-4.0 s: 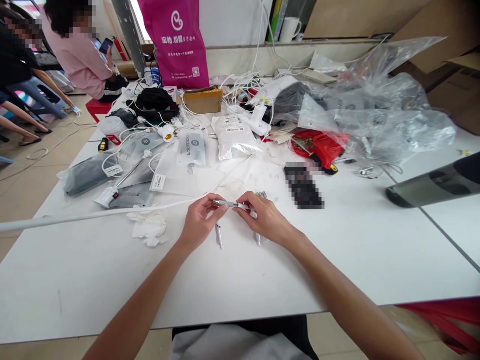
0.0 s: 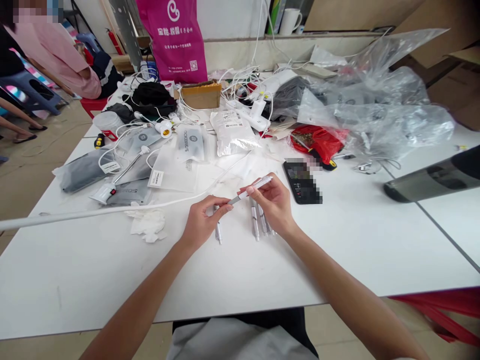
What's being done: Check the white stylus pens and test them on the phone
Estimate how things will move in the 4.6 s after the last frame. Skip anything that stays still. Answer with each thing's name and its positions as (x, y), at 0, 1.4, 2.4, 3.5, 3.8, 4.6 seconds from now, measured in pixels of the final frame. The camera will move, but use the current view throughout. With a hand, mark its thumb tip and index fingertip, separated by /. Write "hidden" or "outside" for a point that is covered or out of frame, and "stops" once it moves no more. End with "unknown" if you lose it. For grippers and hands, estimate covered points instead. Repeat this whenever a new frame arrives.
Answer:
white pen with grey grip: (245, 194) (291, 177) (213, 230) hidden hidden hidden
white pen with grey grip: (254, 220) (254, 220) (254, 220) (242, 191) (236, 197) (231, 198)
left hand: (232, 206)/(232, 205) (222, 198)/(223, 198) (217, 192)/(217, 188) (217, 205)/(226, 193) (222, 205)/(222, 189) (220, 200)/(216, 215)
right hand: (247, 187)/(257, 190) (312, 158)/(302, 183) (217, 247)/(210, 222) (246, 194)/(242, 191) (243, 200)/(239, 199) (242, 205)/(237, 201)

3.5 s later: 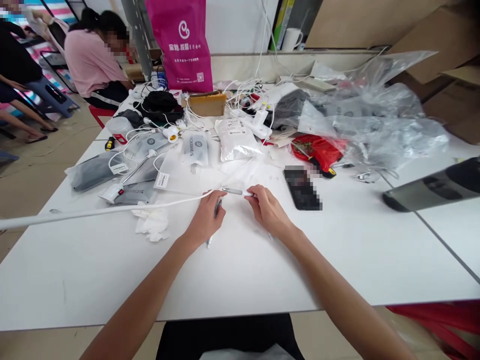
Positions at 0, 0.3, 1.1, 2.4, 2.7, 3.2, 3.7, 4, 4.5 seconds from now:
white pen with grey grip: (245, 194) (239, 200) (235, 201) (236, 203) (237, 204) (237, 204) (239, 203) (236, 206) (239, 197)
left hand: (220, 207)/(228, 196) (224, 207)/(225, 192) (223, 202)/(218, 217) (226, 207)/(230, 204) (230, 209)/(232, 201) (231, 211)/(233, 204) (221, 206)/(231, 202) (231, 211)/(230, 208) (223, 204)/(227, 200)
right hand: (248, 197)/(244, 195) (245, 203)/(240, 202) (243, 207)/(239, 204) (240, 204)/(237, 203) (241, 204)/(238, 203) (242, 204)/(238, 205) (243, 203)/(238, 203) (243, 205)/(237, 206) (250, 197)/(245, 199)

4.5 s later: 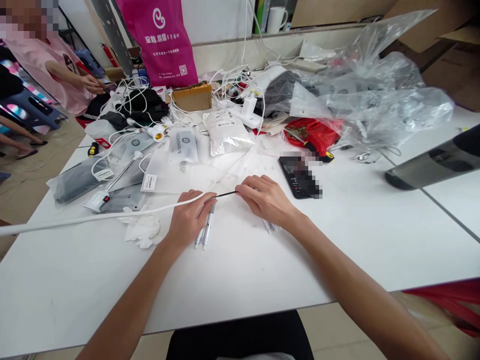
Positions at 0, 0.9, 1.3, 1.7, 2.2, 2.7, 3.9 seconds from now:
white pen with grey grip: (229, 193) (234, 196) (231, 202) (246, 192) (271, 172) (240, 192) (226, 201)
left hand: (214, 202)/(218, 197) (220, 207)/(224, 205) (229, 214)/(236, 205) (228, 212)/(234, 213) (223, 208)/(230, 212) (226, 210)/(231, 214) (220, 206)/(223, 200)
right hand: (243, 192)/(237, 194) (236, 200)/(239, 180) (233, 205)/(235, 189) (240, 198)/(251, 177) (269, 174)/(282, 156) (242, 192)/(252, 172) (227, 208)/(231, 202)

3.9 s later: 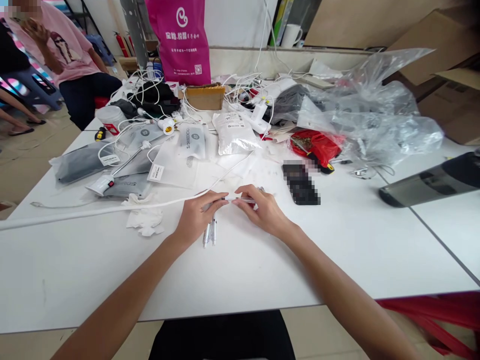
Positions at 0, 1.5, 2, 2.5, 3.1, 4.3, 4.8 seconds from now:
white pen with grey grip: (233, 197) (233, 195) (235, 192) (245, 190) (292, 183) (217, 224) (217, 224)
left hand: (227, 202)/(229, 196) (222, 193)/(221, 190) (223, 195)/(220, 185) (224, 196)/(222, 195) (222, 198)/(223, 195) (213, 194)/(218, 189) (220, 199)/(223, 198)
right hand: (234, 203)/(237, 199) (237, 199)/(238, 197) (240, 195)/(240, 200) (245, 188)/(247, 188) (313, 157)/(303, 186) (229, 216)/(223, 215) (244, 203)/(246, 198)

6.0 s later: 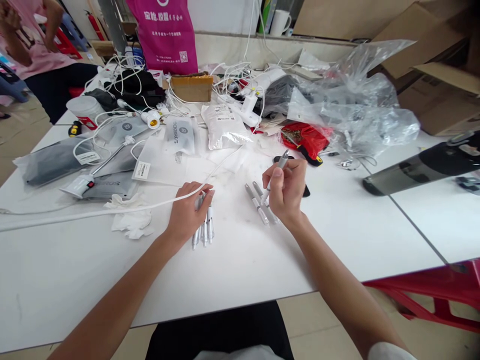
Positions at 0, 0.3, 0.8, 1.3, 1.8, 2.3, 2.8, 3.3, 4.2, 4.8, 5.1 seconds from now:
white pen with grey grip: (274, 180) (241, 190) (220, 199) (211, 192) (223, 186) (215, 187) (222, 180) (219, 182) (221, 182) (220, 182) (218, 186)
left hand: (211, 192)/(215, 191) (222, 201)/(221, 180) (212, 195)/(209, 212) (213, 192)/(209, 199) (208, 189)/(209, 201) (209, 193)/(216, 191) (202, 189)/(208, 184) (207, 191)/(211, 188) (209, 190)/(213, 188) (208, 190)/(212, 185) (211, 192)/(215, 185)
right hand: (276, 170)/(278, 172) (237, 192)/(232, 188) (223, 205)/(228, 203) (220, 199)/(222, 199) (227, 192)/(223, 192) (228, 189)/(219, 187) (239, 183)/(232, 182) (237, 185)/(231, 184) (236, 186)/(229, 186) (236, 186)/(230, 185) (234, 188)/(227, 189)

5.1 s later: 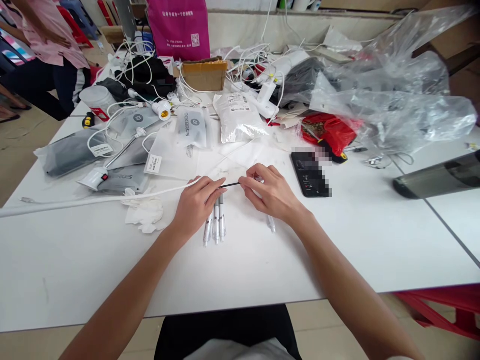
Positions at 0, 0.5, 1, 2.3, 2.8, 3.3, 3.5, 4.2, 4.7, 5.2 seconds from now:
white pen with grey grip: (235, 184) (240, 188) (244, 181) (277, 161) (258, 176) (277, 161) (270, 165) (252, 172) stops
left hand: (224, 189)/(228, 182) (225, 191)/(229, 191) (234, 198)/(239, 193) (234, 193)/(237, 194) stops
right hand: (248, 185)/(240, 186) (238, 193)/(240, 184) (245, 185)/(255, 163) (276, 169)/(296, 144) (264, 172)/(258, 163) (275, 164)/(269, 167) (269, 167)/(265, 171) (244, 185)/(243, 185) (245, 185)/(240, 183) (244, 186)/(239, 183)

